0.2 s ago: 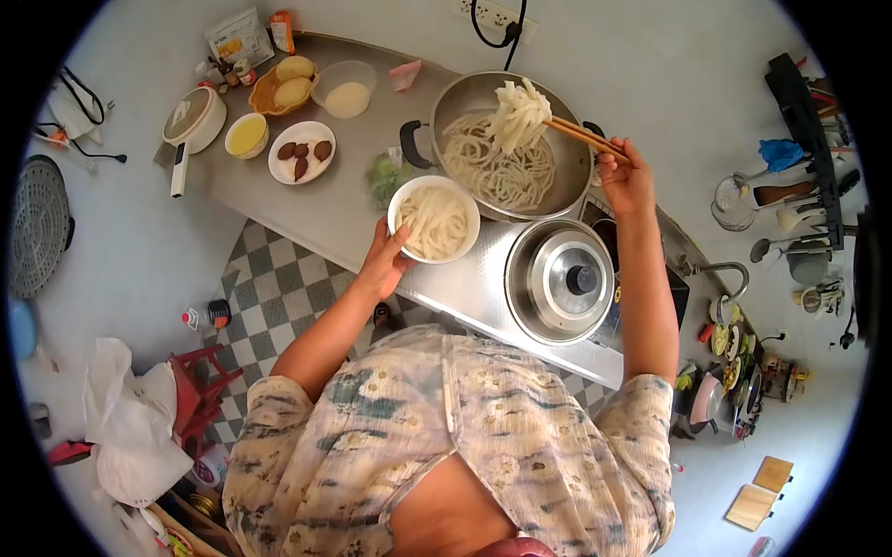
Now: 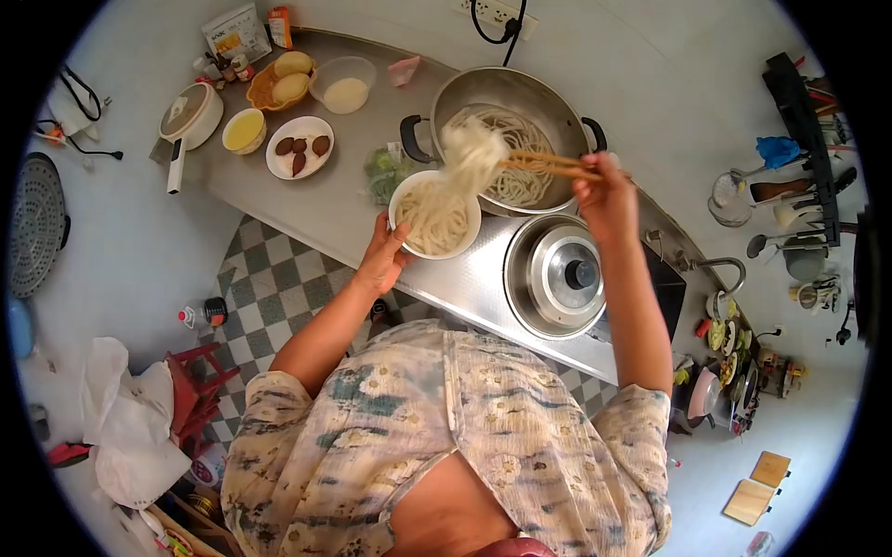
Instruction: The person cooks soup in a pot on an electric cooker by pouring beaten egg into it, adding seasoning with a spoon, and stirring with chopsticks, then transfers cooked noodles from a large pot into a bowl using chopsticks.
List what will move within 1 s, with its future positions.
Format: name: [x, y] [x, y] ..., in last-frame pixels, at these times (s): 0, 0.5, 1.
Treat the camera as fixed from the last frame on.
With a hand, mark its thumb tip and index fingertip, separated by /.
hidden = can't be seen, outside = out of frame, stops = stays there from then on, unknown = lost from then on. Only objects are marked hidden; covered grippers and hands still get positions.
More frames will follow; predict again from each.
white bowl of noodles: [435, 214] [429, 223] [427, 244]
pair of wooden chopsticks: [546, 164] [520, 191] [499, 154]
clump of white noodles: [471, 156] [432, 221] [427, 243]
left hand: [406, 221]/[403, 207] [397, 228]/[400, 214] [404, 244]/[402, 233]
right hand: [606, 155]/[589, 161] [558, 159]/[541, 174] [514, 145]/[505, 147]

